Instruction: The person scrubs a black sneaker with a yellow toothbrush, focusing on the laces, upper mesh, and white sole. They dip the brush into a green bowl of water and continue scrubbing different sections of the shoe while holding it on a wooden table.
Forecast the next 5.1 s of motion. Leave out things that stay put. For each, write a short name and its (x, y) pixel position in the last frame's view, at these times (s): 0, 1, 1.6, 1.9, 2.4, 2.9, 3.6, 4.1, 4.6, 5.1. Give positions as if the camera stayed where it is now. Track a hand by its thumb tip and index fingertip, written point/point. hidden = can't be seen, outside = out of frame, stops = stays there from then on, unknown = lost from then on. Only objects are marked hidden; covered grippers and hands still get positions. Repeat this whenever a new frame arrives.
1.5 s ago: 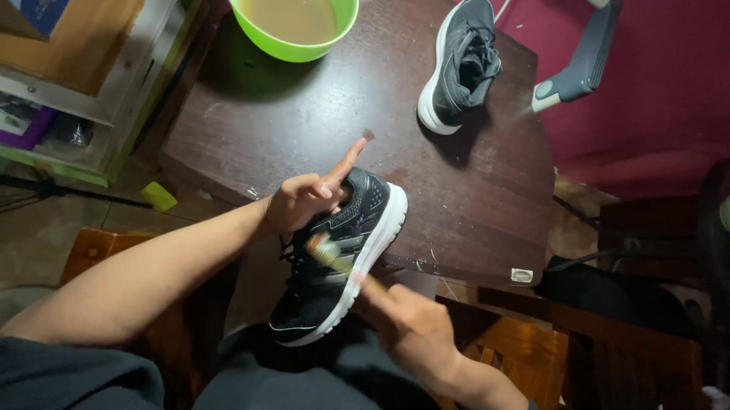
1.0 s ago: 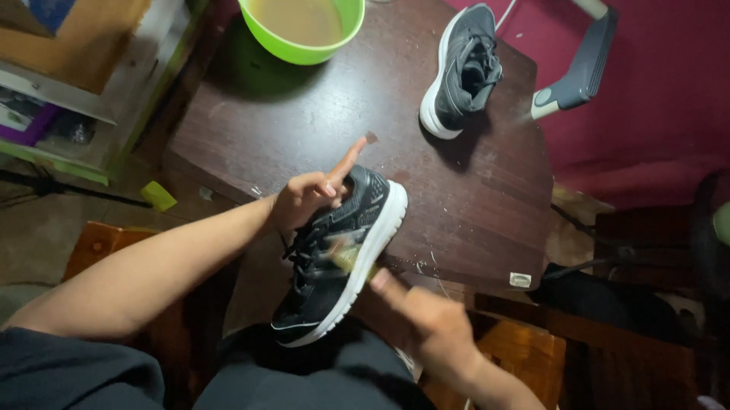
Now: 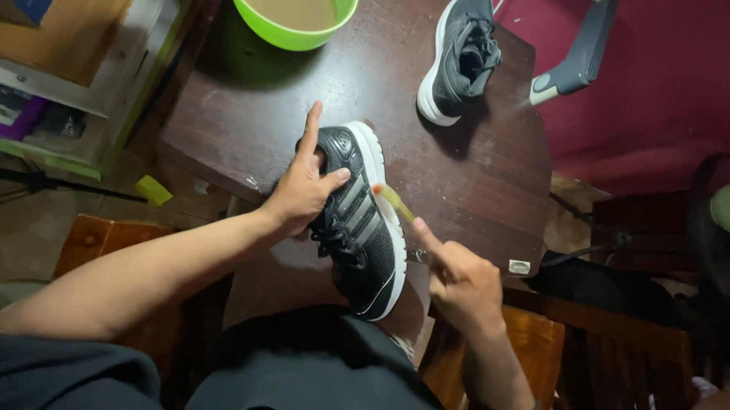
yellow toothbrush: (405, 213) (376, 220) (413, 217) (399, 241) (403, 230) (425, 214) (405, 246) (398, 281) (404, 292) (396, 267)
left hand: (350, 175)/(316, 105) (331, 169)/(329, 183) (331, 171)/(322, 101) (331, 173)/(323, 102) (332, 177)/(322, 102) (350, 188)/(321, 102) (352, 186)/(319, 102) (353, 189)/(317, 101) (356, 190)/(324, 102) (354, 189)/(325, 102)
right hand: (434, 259)/(416, 223) (426, 273)/(391, 230) (468, 269)/(427, 223) (463, 290)/(413, 248) (456, 284)/(419, 238) (474, 270)/(438, 223) (449, 270)/(420, 250) (476, 306)/(409, 281) (484, 317)/(417, 292) (441, 285)/(407, 271)

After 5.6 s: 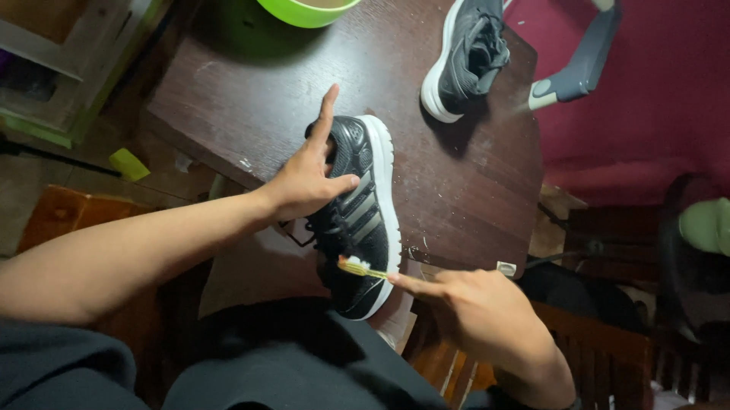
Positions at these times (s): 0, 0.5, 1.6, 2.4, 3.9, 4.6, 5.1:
black sneaker with white sole: (357, 216) (355, 217) (354, 219) (354, 220) (355, 228) stops
yellow toothbrush: (379, 274) (401, 271) (389, 243) (384, 221) (371, 236) (380, 209) (369, 253)
left hand: (356, 178)/(334, 83) (358, 178)/(333, 84) (355, 194)/(342, 93) (345, 152)/(348, 84) (342, 132)/(340, 92) (350, 135)/(341, 91) (354, 149)/(342, 96)
right hand: (442, 300)/(387, 277) (485, 301)/(419, 274) (444, 282)/(407, 247) (442, 263)/(398, 223) (419, 253)/(388, 239) (427, 248)/(393, 223) (429, 270)/(384, 258)

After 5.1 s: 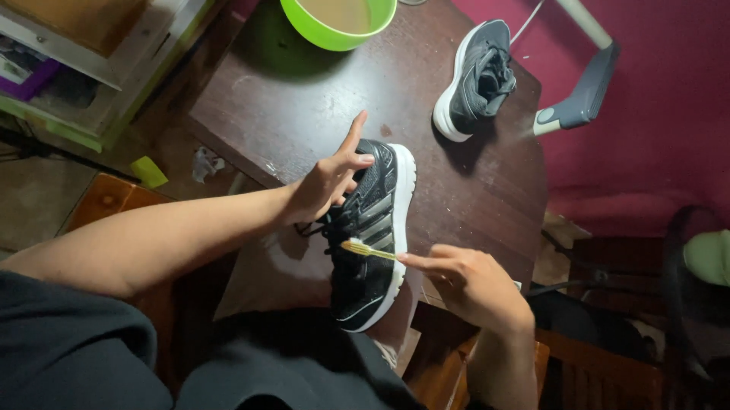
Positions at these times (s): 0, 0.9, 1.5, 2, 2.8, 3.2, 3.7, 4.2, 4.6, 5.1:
black sneaker with white sole: (371, 235) (366, 234) (371, 238) (375, 248) (386, 180) (378, 179) (374, 176) stops
yellow toothbrush: (382, 254) (389, 272) (397, 261) (463, 265) (449, 257) (415, 234) (407, 238) (418, 231) (408, 211) (405, 207)
left hand: (374, 155)/(362, 109) (367, 160)/(361, 107) (372, 176)/(366, 115) (362, 258)/(421, 220) (404, 189)/(408, 132) (382, 239)/(407, 168) (382, 237)/(399, 170) (380, 239)/(400, 172) stops
right hand: (438, 273)/(396, 258) (429, 289)/(402, 275) (442, 286)/(414, 264) (472, 299)/(471, 275) (456, 291)/(454, 261) (438, 281)/(425, 242) (435, 292)/(418, 247) (464, 243)/(438, 222) (433, 202)/(418, 202) (434, 192)/(417, 194)

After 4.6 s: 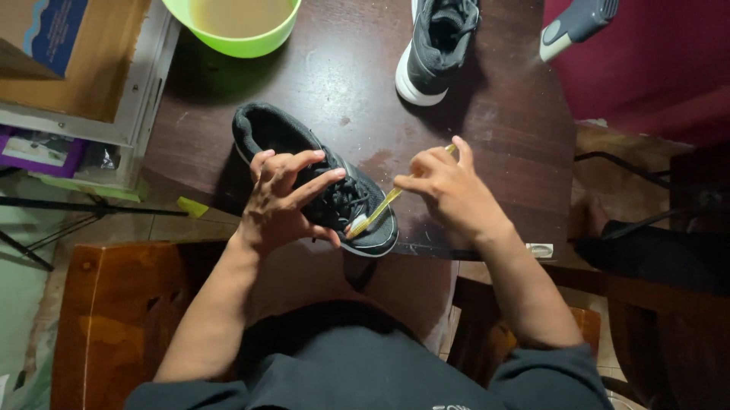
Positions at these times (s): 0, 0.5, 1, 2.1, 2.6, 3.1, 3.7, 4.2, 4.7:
yellow toothbrush: (388, 200) (384, 197) (431, 168) (406, 203) (376, 229) (384, 229) (367, 217) (363, 207) (341, 203)
left hand: (343, 248)/(343, 174) (343, 248)/(343, 173) (343, 248)/(340, 172) (343, 242)/(339, 171) (304, 206)/(299, 152) (310, 204)/(303, 152) (298, 184)/(302, 147) (289, 176)/(300, 138) (282, 201)/(299, 143)
right hand: (412, 184)/(398, 187) (410, 173)/(394, 180) (480, 184)/(452, 150) (452, 219)/(427, 200) (422, 264)/(397, 227) (435, 263)/(407, 223) (402, 232)/(378, 210) (390, 249)/(380, 207) (371, 219)/(354, 201)

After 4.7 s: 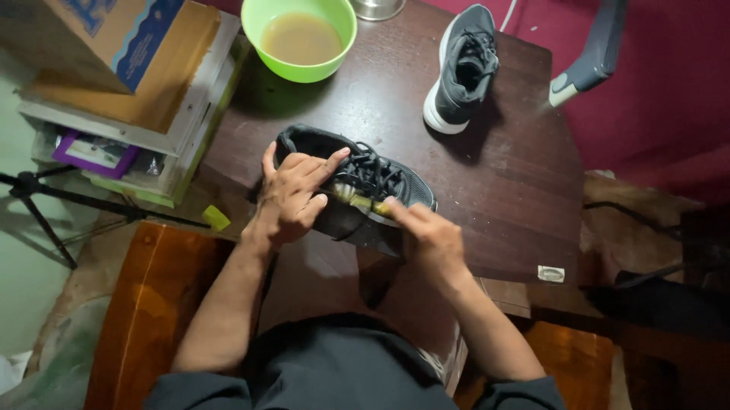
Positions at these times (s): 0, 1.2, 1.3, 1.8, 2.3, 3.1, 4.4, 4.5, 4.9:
black sneaker with white sole: (355, 177) (364, 170) (363, 170) (364, 168) (364, 170) (367, 164) stops
yellow toothbrush: (374, 205) (357, 208) (356, 199) (358, 204) (349, 200) (332, 204) (388, 197) (401, 185) (422, 182)
left hand: (323, 199)/(344, 149) (310, 170)/(331, 162) (312, 171)/(336, 159) (314, 171)/(333, 158) (308, 158)/(335, 148) (307, 171)/(308, 142) (302, 168)/(307, 143) stops
right hand: (400, 221)/(385, 204) (382, 226)/(373, 207) (384, 219)/(374, 202) (385, 223)/(375, 214) (375, 216)/(368, 214) (367, 220)/(356, 218) (412, 210)/(399, 198) (428, 199)/(415, 184) (451, 200)/(433, 189)

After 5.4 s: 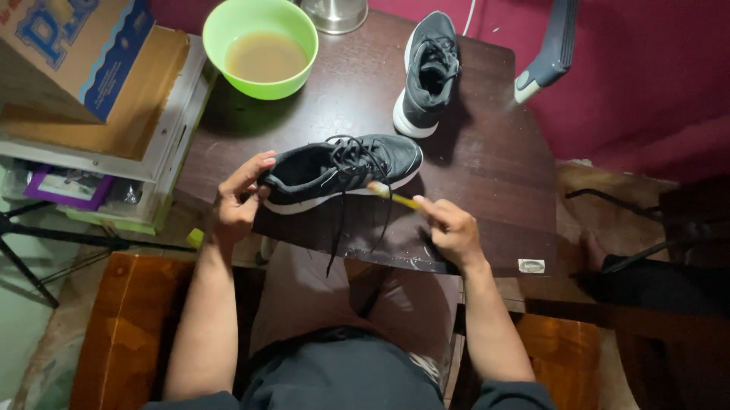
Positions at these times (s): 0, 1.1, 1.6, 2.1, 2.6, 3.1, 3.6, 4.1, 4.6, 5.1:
black sneaker with white sole: (341, 172) (340, 173) (338, 173) (342, 174) (340, 173) (341, 172) (341, 175) (344, 187) (346, 197) (346, 198)
yellow toothbrush: (403, 200) (409, 182) (433, 198) (406, 213) (392, 221) (395, 212) (402, 180) (405, 186) (409, 198) (418, 195)
left hand: (271, 187)/(276, 163) (307, 206)/(275, 165) (306, 212)/(277, 175) (303, 210)/(278, 181) (307, 208)/(276, 174) (308, 208)/(276, 175) (308, 214)/(280, 185) (293, 220)/(286, 205) (292, 229)/(297, 223) (294, 232)/(301, 227)
right hand: (431, 219)/(415, 201) (423, 210)/(419, 190) (448, 230)/(442, 208) (421, 250)/(418, 226) (405, 256)/(402, 234) (405, 248)/(402, 227) (414, 212)/(411, 192) (419, 221)/(414, 199) (431, 223)/(425, 206) (452, 217)/(439, 202)

